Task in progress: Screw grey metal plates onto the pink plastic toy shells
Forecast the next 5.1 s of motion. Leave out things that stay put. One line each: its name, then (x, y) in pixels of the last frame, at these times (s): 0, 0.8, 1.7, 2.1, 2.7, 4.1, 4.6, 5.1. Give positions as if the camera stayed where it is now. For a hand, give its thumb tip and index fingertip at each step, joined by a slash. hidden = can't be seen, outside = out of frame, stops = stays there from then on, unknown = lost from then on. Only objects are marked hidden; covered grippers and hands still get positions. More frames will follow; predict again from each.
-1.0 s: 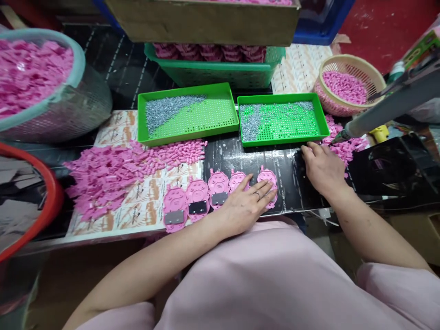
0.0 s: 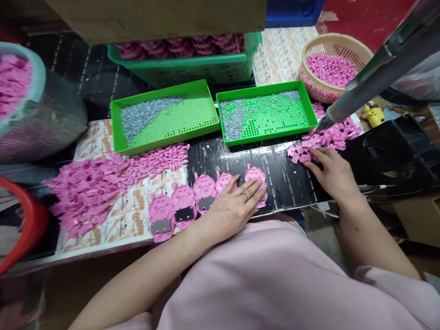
small pink plastic piece: hidden (294, 158) (261, 176) (252, 174) (250, 177) hidden hidden hidden
small pink plastic piece: hidden hidden hidden hidden hidden (251, 176) (220, 184) hidden
left hand: (259, 205)/(266, 189) (259, 208)/(264, 191) (257, 205)/(263, 192) (256, 203)/(262, 191) (259, 205)/(263, 192) (233, 216)/(235, 200) (231, 213)/(236, 200) (229, 211)/(236, 200)
right hand: (305, 161)/(308, 150) (298, 163)/(295, 155) (271, 179)/(264, 175) (262, 177)/(254, 173) (253, 182)/(252, 174) (261, 182)/(255, 177) (230, 183)/(224, 180) (261, 156)/(260, 147)

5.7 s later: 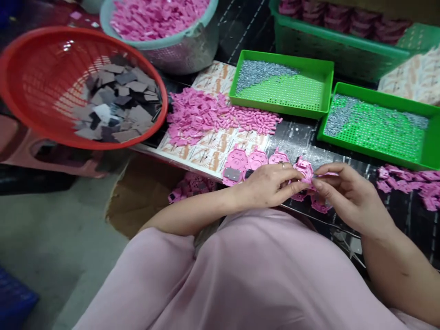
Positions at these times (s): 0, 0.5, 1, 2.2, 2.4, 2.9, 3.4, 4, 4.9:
small pink plastic piece: (307, 181) (278, 166) (281, 158) hidden hidden hidden hidden hidden hidden
small pink plastic piece: hidden hidden hidden hidden hidden (246, 143) (257, 157) (256, 158) hidden
left hand: (307, 185)/(306, 183) (267, 172)/(271, 170) (270, 189)/(278, 179) (207, 131)/(205, 134) (208, 128)/(209, 128) (248, 146)/(254, 152) (252, 185)/(255, 176) (254, 188)/(258, 176) (201, 128)/(208, 131)
right hand: (315, 185)/(313, 174) (288, 174)/(279, 167) (284, 162)/(281, 158) (284, 158)/(280, 154) (284, 160)/(281, 156) (254, 156)/(245, 141) (266, 161)/(261, 154) (262, 159)/(263, 157) (268, 150)/(264, 146)

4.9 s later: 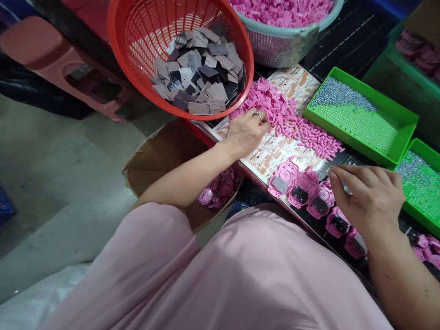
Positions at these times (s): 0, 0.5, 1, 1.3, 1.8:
small pink plastic piece: hidden hidden (299, 170) (295, 171) (289, 169)
left hand: (266, 126)/(266, 129) (270, 126)/(272, 124) (295, 170)/(295, 169) (285, 180)/(289, 176) (281, 200)/(285, 183)
right hand: (331, 176)/(331, 172) (316, 174)/(317, 169) (299, 176)/(301, 168) (302, 180)/(301, 175) (296, 172)/(293, 165)

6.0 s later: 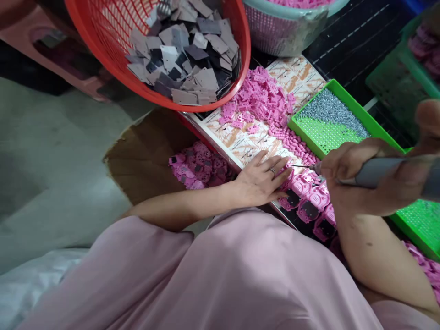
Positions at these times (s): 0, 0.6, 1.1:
grey electric screwdriver: hidden (393, 169) outside

